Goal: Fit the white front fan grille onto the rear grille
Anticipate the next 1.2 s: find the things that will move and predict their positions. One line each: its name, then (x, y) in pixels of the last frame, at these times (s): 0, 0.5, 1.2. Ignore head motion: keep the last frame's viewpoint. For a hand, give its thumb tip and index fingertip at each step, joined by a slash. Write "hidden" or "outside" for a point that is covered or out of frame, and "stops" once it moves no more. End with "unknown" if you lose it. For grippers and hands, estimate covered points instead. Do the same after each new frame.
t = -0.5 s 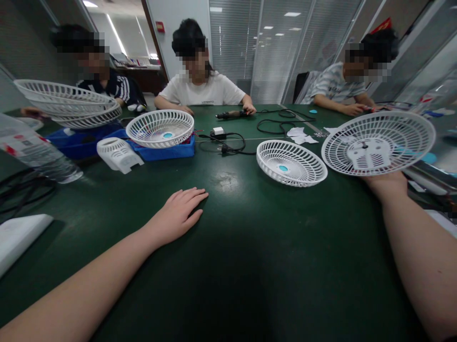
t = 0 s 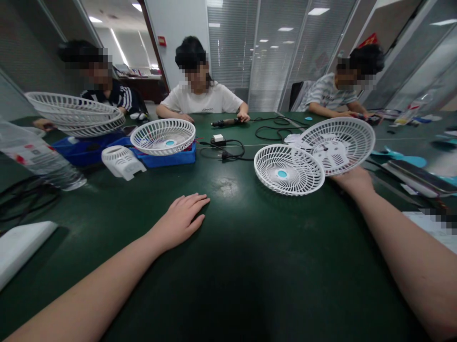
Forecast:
white rear fan grille with motor hub: (336, 147) (288, 157) (252, 180)
white front fan grille with blue center: (287, 172) (256, 195) (240, 267)
right hand: (323, 172)/(335, 156) (289, 185)/(289, 166) (263, 210)/(255, 193)

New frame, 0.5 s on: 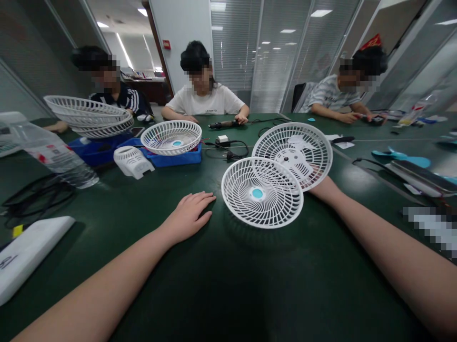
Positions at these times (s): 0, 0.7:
white rear fan grille with motor hub: (292, 157) (257, 179)
white front fan grille with blue center: (261, 194) (247, 261)
right hand: (293, 184)/(293, 165) (268, 208)/(261, 191)

